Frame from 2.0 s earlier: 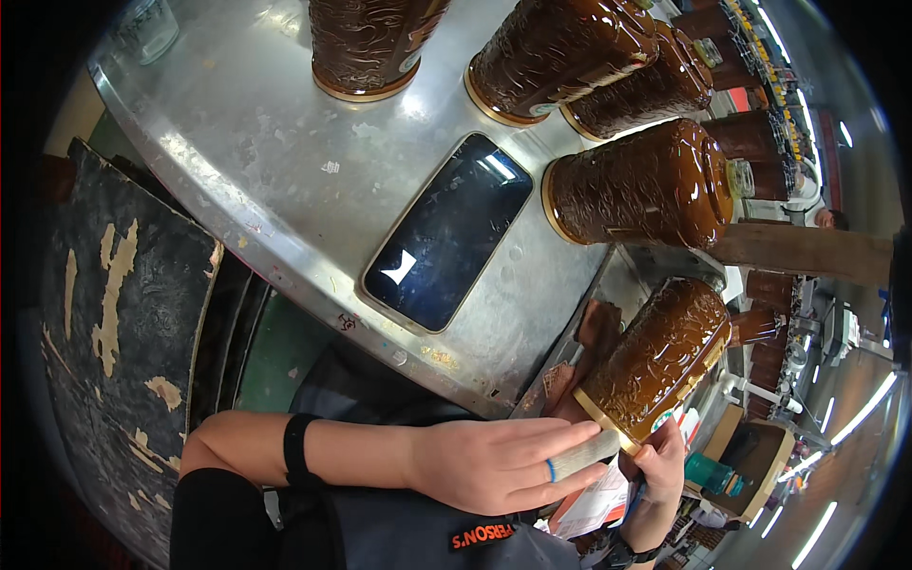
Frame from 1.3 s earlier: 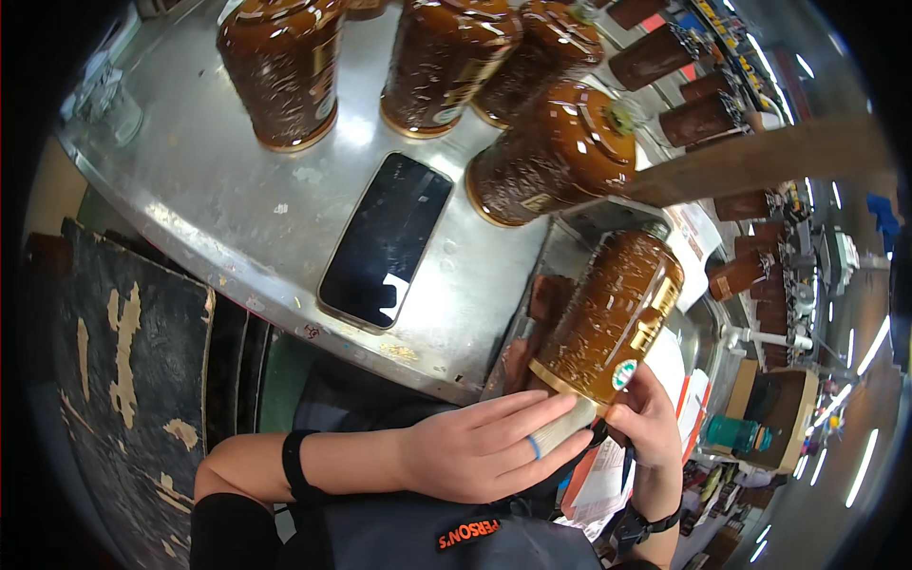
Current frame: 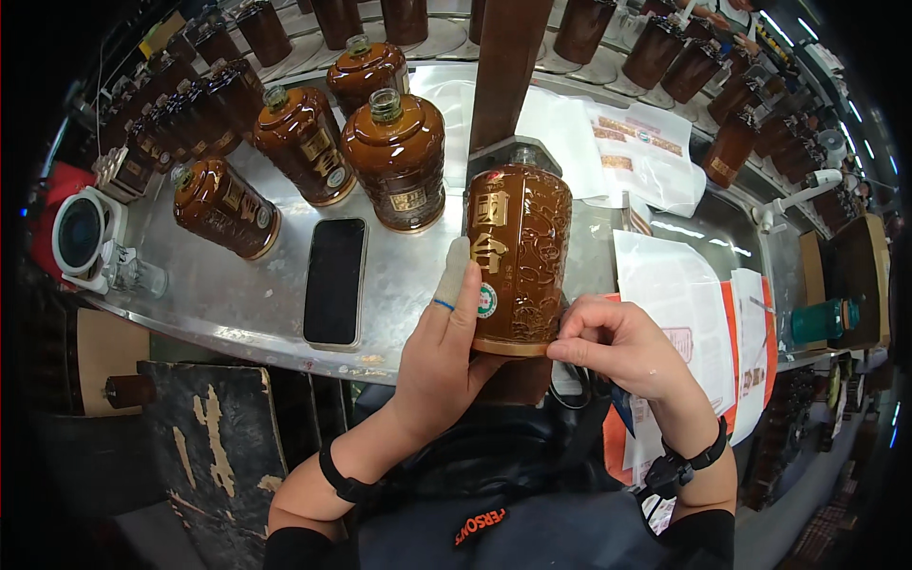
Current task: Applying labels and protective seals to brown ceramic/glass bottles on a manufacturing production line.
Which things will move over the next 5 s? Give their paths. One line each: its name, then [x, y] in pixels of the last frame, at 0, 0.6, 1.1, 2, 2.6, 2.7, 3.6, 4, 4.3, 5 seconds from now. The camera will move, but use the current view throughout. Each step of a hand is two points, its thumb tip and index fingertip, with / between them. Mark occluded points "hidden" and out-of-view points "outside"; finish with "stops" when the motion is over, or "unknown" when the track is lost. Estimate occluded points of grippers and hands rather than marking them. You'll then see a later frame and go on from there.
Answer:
left hand: [505, 348]/[475, 262] [498, 346]/[462, 262] [501, 402]/[523, 380] [498, 344]/[497, 275] [496, 340]/[449, 255] [500, 341]/[451, 253] [466, 369]/[451, 313] [515, 400]/[536, 385] [473, 389]/[501, 366] [521, 396]/[549, 374]
right hand: [550, 350]/[567, 355] [555, 353]/[569, 363] [544, 354]/[567, 363] [548, 358]/[562, 364] [578, 367]/[585, 367] [578, 367]/[586, 370] [546, 345]/[556, 358] [544, 345]/[554, 358] stops

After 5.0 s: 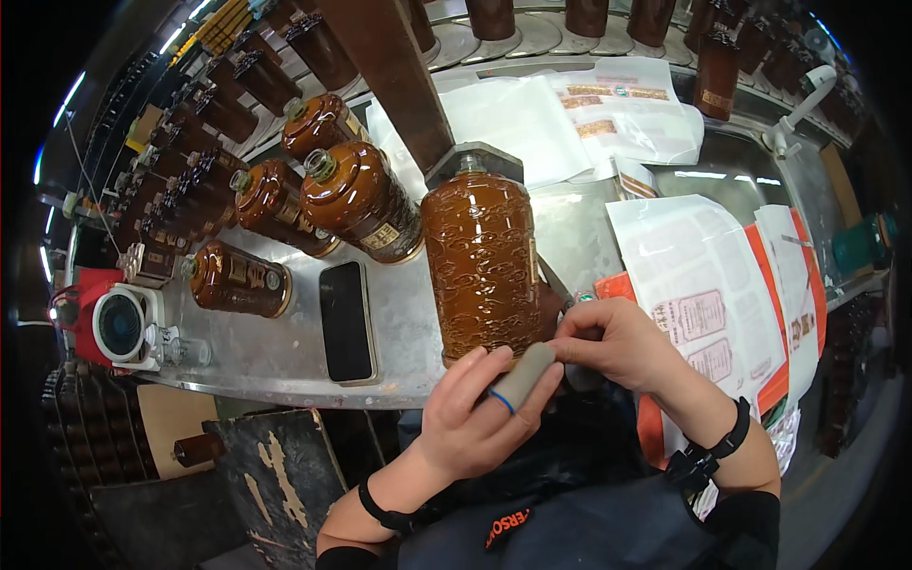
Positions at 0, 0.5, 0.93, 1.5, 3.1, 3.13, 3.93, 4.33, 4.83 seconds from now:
blue plastic scraper: hidden hidden hidden hidden hidden hidden [610, 470] [623, 447] [588, 400]
left hand: [531, 401]/[552, 376] [488, 361]/[460, 294] [493, 371]/[441, 310] [510, 400]/[532, 386] [493, 402]/[503, 377] [498, 402]/[512, 377] [488, 359]/[428, 289] [490, 348]/[436, 276] [495, 350]/[437, 274]
right hand: [543, 349]/[561, 360] [555, 355]/[572, 361] [544, 354]/[563, 360] [540, 353]/[560, 366] [536, 356]/[564, 359] [536, 355]/[564, 359] [593, 388]/[564, 458] [598, 412]/[588, 435] [551, 345]/[556, 298]

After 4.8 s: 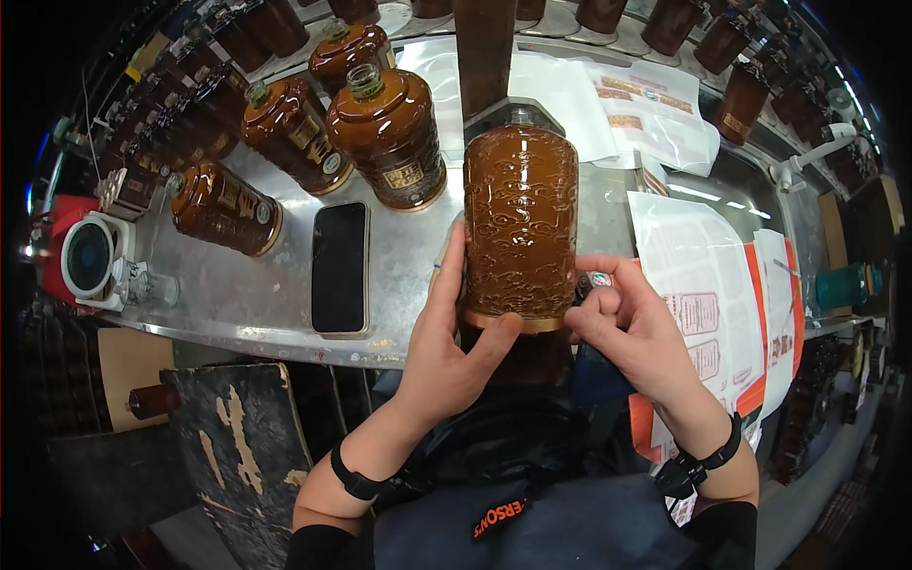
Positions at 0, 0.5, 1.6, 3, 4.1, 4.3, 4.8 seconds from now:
gold label strip: [526, 325] [519, 327] [512, 328] [510, 329] [513, 328] [505, 327] [504, 334]
blue plastic scraper: [598, 378] [583, 377] stops
left hand: [511, 315]/[456, 227] [511, 315]/[452, 226] [502, 310]/[450, 225] [495, 314]/[451, 228] [502, 316]/[447, 231] [486, 317]/[440, 239] [487, 385]/[485, 344]
right hand: [569, 316]/[574, 271] [548, 326]/[563, 258] [533, 335]/[560, 260] [543, 325]/[554, 271] unknown

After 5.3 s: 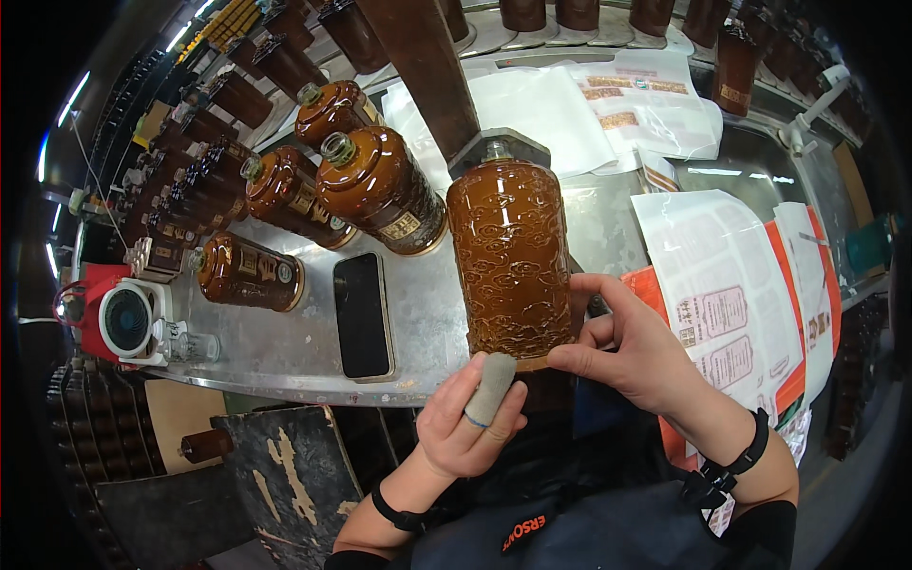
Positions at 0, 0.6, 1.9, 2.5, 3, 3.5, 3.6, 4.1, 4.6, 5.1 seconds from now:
blue plastic scraper: [597, 405] [599, 403] [596, 414] [598, 411] [601, 410] [598, 410] [597, 410] [598, 407] [582, 345] [625, 346]
left hand: [525, 410]/[519, 383] [523, 417]/[527, 387] [515, 353]/[459, 280] [520, 354]/[464, 280] [514, 355]/[463, 279] [516, 356]/[461, 279] [520, 356]/[462, 279] [534, 353]/[462, 272] [526, 355]/[514, 269] [516, 342]/[476, 268]
right hand: [554, 360]/[565, 291] [554, 356]/[566, 293] [545, 360]/[571, 296] [552, 359]/[570, 290] [551, 355]/[572, 295] [548, 358]/[570, 294] [548, 358]/[570, 294] [547, 354]/[571, 293] [577, 358]/[580, 296] [613, 354]/[615, 327]

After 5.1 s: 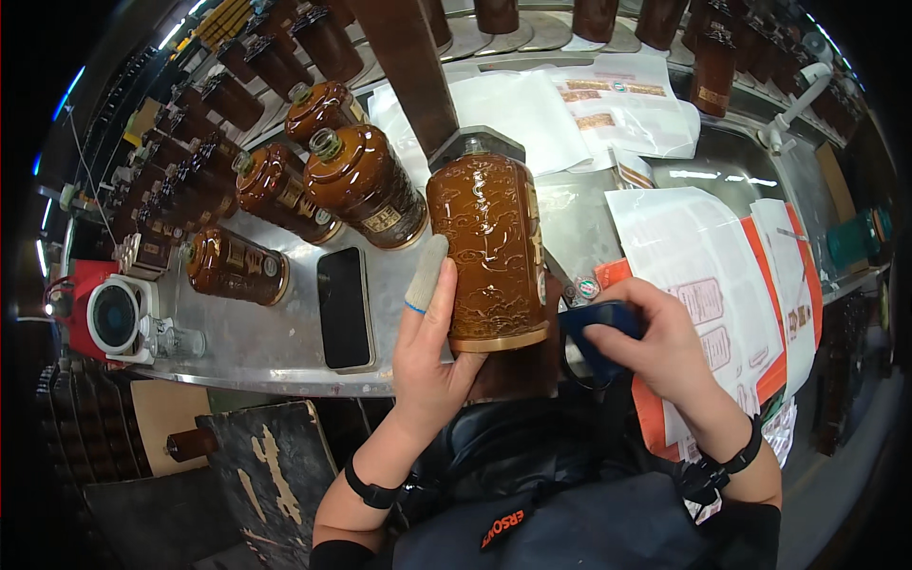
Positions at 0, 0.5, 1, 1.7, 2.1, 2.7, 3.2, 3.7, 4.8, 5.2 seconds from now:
gold label strip: [500, 342] [502, 345] [505, 347] [520, 342] [505, 341] [511, 341] [510, 342] [519, 341] [510, 339] [510, 339]
blue plastic scraper: [598, 335] [563, 345] [573, 355] [586, 347] [563, 340] [574, 346] [592, 349] [607, 340] [570, 343] [548, 345]
left hand: [493, 332]/[452, 259] [494, 334]/[471, 248] [487, 334]/[454, 249] [518, 327]/[496, 250] [516, 322]/[495, 249] [514, 324]/[485, 250] [511, 331]/[463, 250] [512, 319]/[468, 238] [505, 334]/[444, 249] [503, 333]/[448, 252]
right hand: [587, 343]/[589, 317] [585, 398]/[556, 386] [604, 395]/[567, 384] [606, 382]/[573, 364] [591, 369]/[544, 350] [601, 383]/[562, 367] [615, 378]/[580, 364] [624, 371]/[592, 359] [597, 379]/[559, 363] [579, 408]/[545, 365]

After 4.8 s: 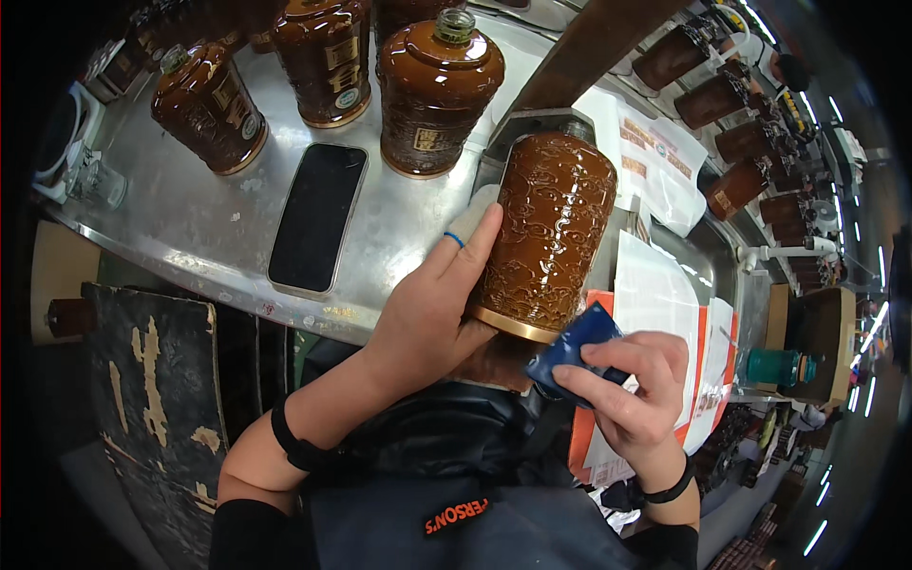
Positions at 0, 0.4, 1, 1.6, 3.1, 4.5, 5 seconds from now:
brown embossed bottle: [546, 235] [548, 234] [549, 235] [550, 234] [549, 234] [536, 232] [528, 230]
blue plastic scraper: [576, 353] [572, 351] [573, 362] [590, 361] [576, 361] [601, 280] [582, 279]
left hand: [501, 317]/[496, 204] [499, 314]/[491, 208] [502, 319]/[490, 208] [507, 314]/[523, 216] [508, 314]/[503, 214] [443, 349]/[479, 347] [435, 343]/[476, 340]
right hand: [584, 394]/[565, 370] [581, 420]/[564, 370] [586, 392]/[566, 371] [600, 398]/[586, 371] [585, 399]/[564, 377] [567, 190]/[533, 175] [536, 206]/[537, 188]

